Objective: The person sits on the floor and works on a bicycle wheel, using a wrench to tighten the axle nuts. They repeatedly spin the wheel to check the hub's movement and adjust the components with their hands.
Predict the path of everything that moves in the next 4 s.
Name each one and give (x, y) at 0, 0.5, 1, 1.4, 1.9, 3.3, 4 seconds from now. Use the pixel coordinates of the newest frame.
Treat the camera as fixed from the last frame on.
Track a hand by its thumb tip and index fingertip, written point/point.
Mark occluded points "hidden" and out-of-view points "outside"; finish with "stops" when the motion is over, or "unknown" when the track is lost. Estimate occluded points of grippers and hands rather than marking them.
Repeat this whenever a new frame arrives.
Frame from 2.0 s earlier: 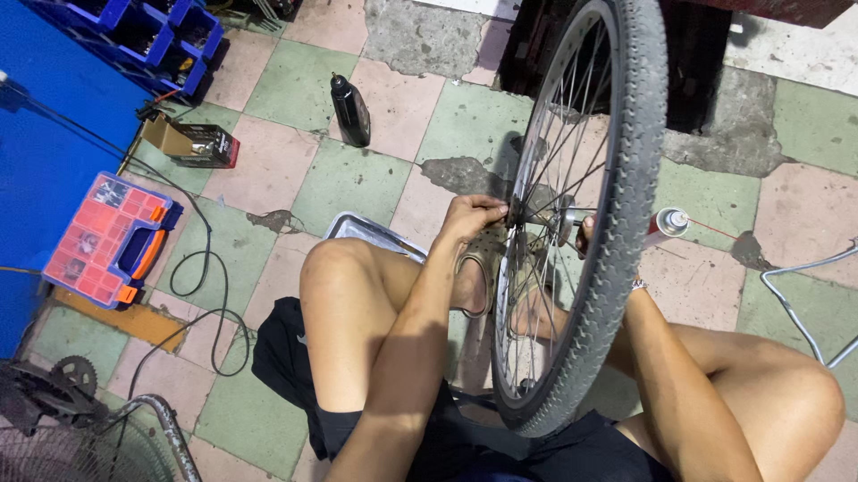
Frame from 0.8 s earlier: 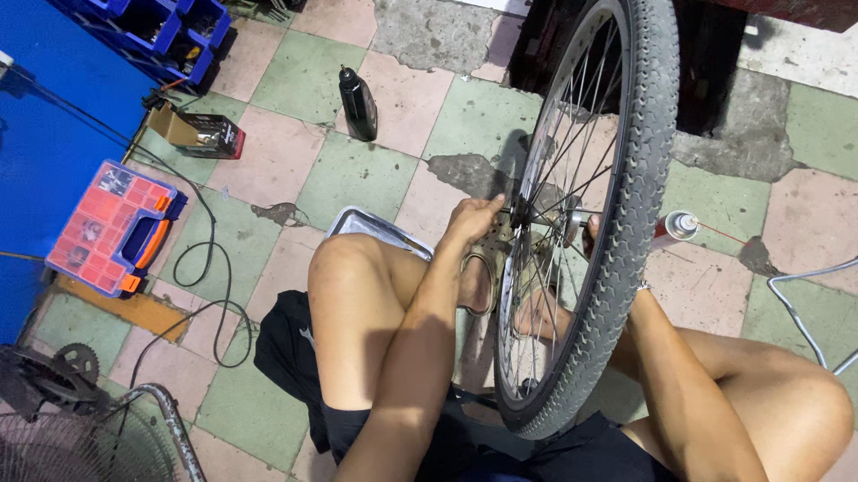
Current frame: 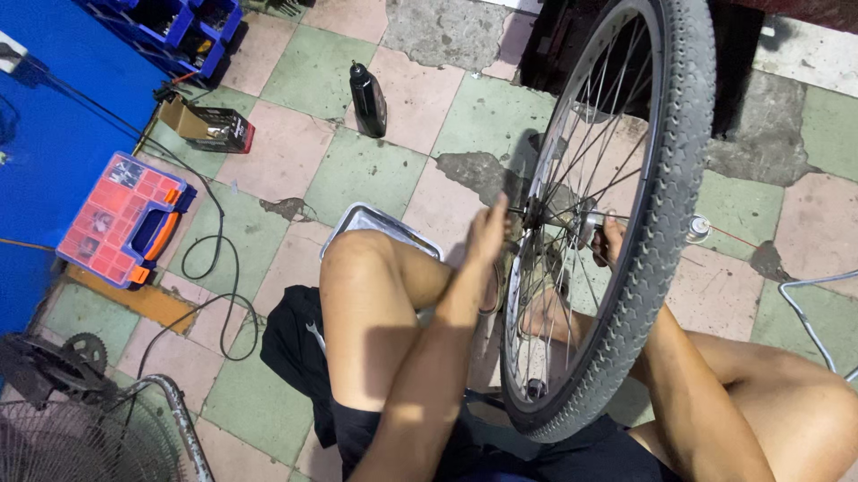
bicycle wheel with grey tire: (593, 217) (590, 215) (639, 241) (699, 363) (740, 381) (628, 373) (579, 329)
silver combination wrench: (315, 336) (315, 336) (315, 336) (315, 336) (315, 336) (315, 336) (341, 355)
left hand: (503, 199)/(509, 217) (545, 242)/(530, 234) (565, 261)/(539, 234) (649, 369)/(612, 269) (689, 404)/(666, 291) (390, 304)/(375, 278) (354, 367)/(346, 374)
right hand: (609, 213)/(599, 240) (602, 218)/(592, 236) (628, 243)/(614, 247) outside outside (457, 456)/(457, 416) (388, 421)/(386, 369)

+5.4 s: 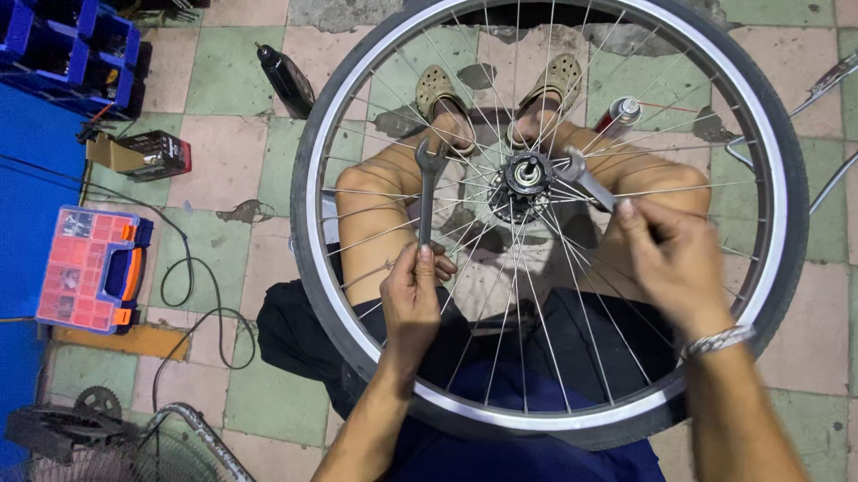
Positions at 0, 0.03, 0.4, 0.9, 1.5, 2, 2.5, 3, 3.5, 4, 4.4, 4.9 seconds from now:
bicycle wheel with grey tire: (543, 208) (543, 208) (543, 208) (543, 208) (543, 208) (543, 208) (543, 208) (543, 208) (533, 212) (511, 194) (535, 196) (562, 219)
silver combination wrench: (426, 208) (427, 207) (431, 206) (432, 205) (455, 226) (491, 223) (518, 222) (504, 221) (396, 223) (217, 308) (310, 315) (333, 325)
silver cone wrench: (599, 191) (604, 196) (596, 172) (590, 158) (580, 166) (577, 165) (581, 166) (648, 146) (409, 266) (249, 337) (322, 327) (342, 338)
left hand: (426, 249)/(442, 253) (426, 248)/(443, 253) (431, 247)/(447, 255) (432, 248)/(448, 255) (450, 259)/(443, 244) (481, 256)/(472, 230) (512, 267)/(497, 234) (495, 275)/(484, 248) (430, 282)/(422, 275) (242, 317)/(262, 319) (324, 308)/(307, 314) (527, 253)/(493, 190)
right hand: (615, 210)/(610, 211) (621, 206)/(622, 206) (612, 176)/(627, 169) (601, 161)/(626, 142) (591, 170)/(612, 151) (589, 167)/(601, 150) (589, 168)/(602, 152) (662, 147)/(678, 135) (439, 299)/(444, 216) (345, 324)/(332, 284) (354, 336)/(342, 301) (796, 270)/(841, 257)

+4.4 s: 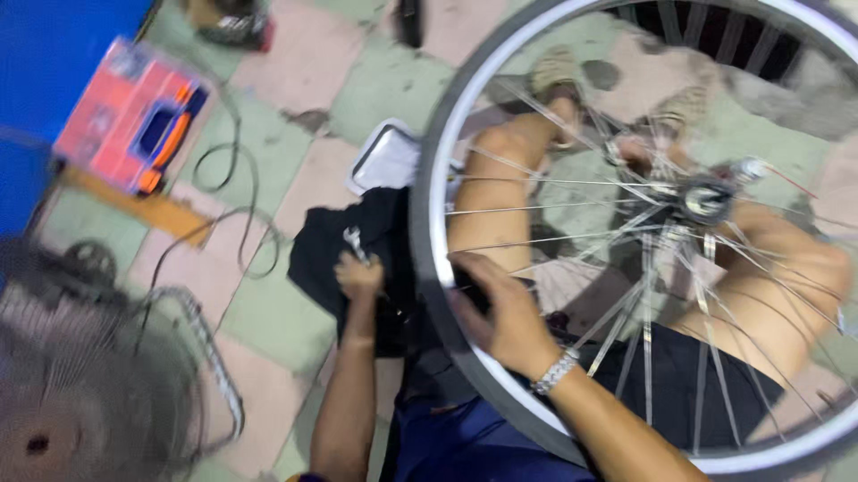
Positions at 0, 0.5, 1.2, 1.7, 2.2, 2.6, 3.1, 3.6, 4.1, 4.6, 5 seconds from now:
bicycle wheel with grey tire: (677, 228) (675, 262) outside (706, 170) (616, 156) (675, 168) (669, 169) (678, 167) (676, 164) stops
silver combination wrench: (358, 252) (383, 270) (383, 270) (383, 270) hidden hidden hidden hidden hidden hidden hidden
silver cone wrench: (363, 268) (385, 286) (385, 286) (385, 286) hidden hidden hidden hidden hidden hidden hidden
left hand: (372, 250)/(352, 249) (657, 281)/(649, 206) (818, 152)/(768, 114) (621, 186)/(624, 190) (575, 171)/(535, 147) (589, 152)/(594, 141) (597, 134)/(589, 139) (596, 130)/(585, 147) (592, 123)/(584, 141) (590, 127)/(582, 120) (593, 128)/(585, 125)
right hand: (457, 294)/(458, 255) outside unknown

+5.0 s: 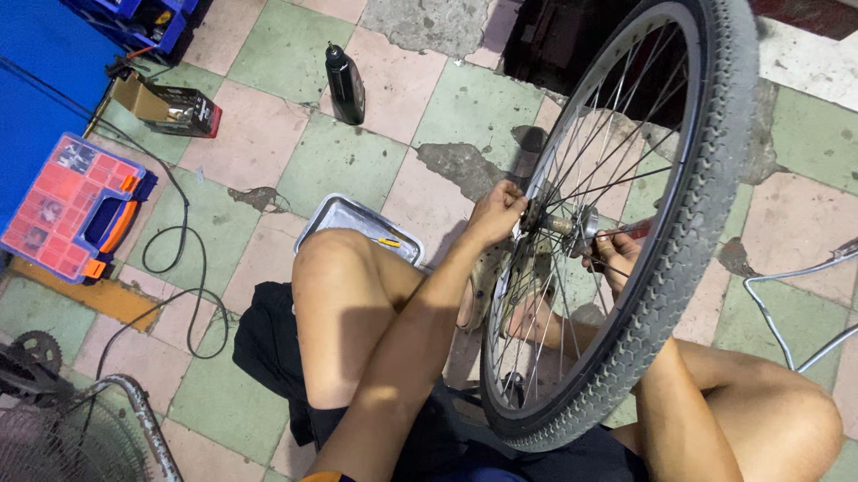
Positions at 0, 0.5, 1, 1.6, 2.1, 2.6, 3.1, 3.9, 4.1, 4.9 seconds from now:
bicycle wheel with grey tire: (603, 224) (599, 222) (599, 222) (595, 227) (588, 230) (570, 239) (569, 243) (568, 244) (565, 244) (572, 246)
left hand: (525, 201)/(518, 195) (523, 201)/(517, 195) (521, 204)/(515, 199) (522, 206)/(513, 200) (519, 206)/(513, 203) (517, 209)/(508, 208) (516, 215)/(507, 235) (520, 217)/(511, 240) (519, 224)/(515, 228) (518, 216)/(509, 244)
right hand: (600, 235)/(593, 238) (600, 235)/(591, 239) (601, 237)/(592, 246) (597, 241)/(588, 248) (590, 242)/(583, 252) (592, 260)/(587, 253) (602, 255)/(588, 268) (601, 254)/(589, 271) (600, 253)/(588, 271) (601, 257)/(588, 255)

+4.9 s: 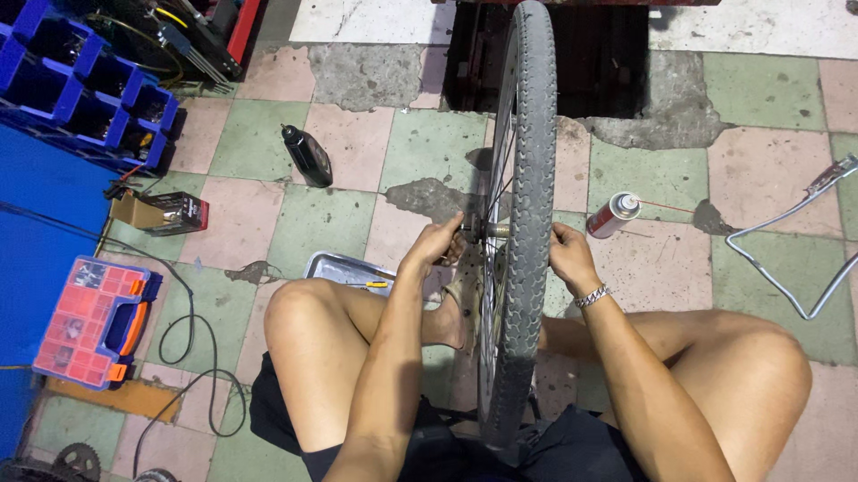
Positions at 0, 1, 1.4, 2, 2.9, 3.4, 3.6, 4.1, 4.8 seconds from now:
left hand: (461, 214)/(462, 241) (456, 209)/(456, 231) (462, 218)/(462, 222) (461, 215)/(461, 225) (459, 216)/(460, 219) (457, 216)/(456, 222) (457, 213)/(456, 217) stops

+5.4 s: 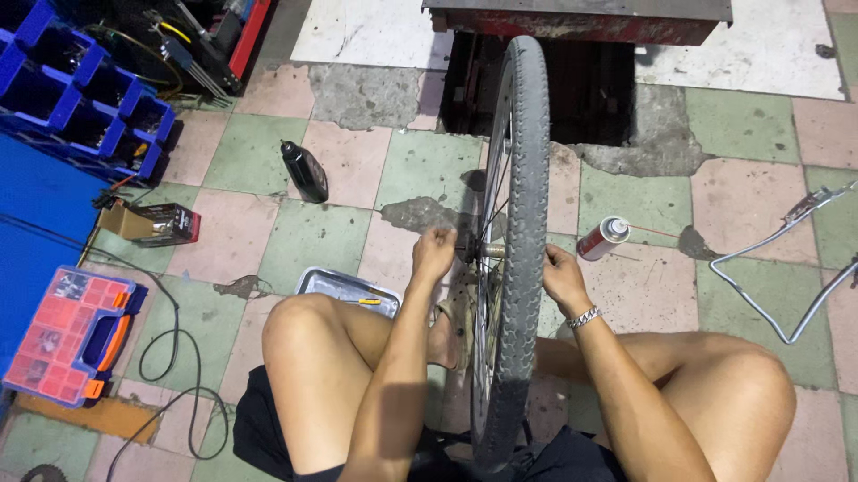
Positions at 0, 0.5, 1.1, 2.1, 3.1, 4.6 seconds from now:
left hand: (455, 230)/(448, 233) (454, 228)/(451, 230) (459, 237)/(456, 242) (455, 234)/(451, 235) (461, 236)/(459, 250) (461, 237)/(458, 252)

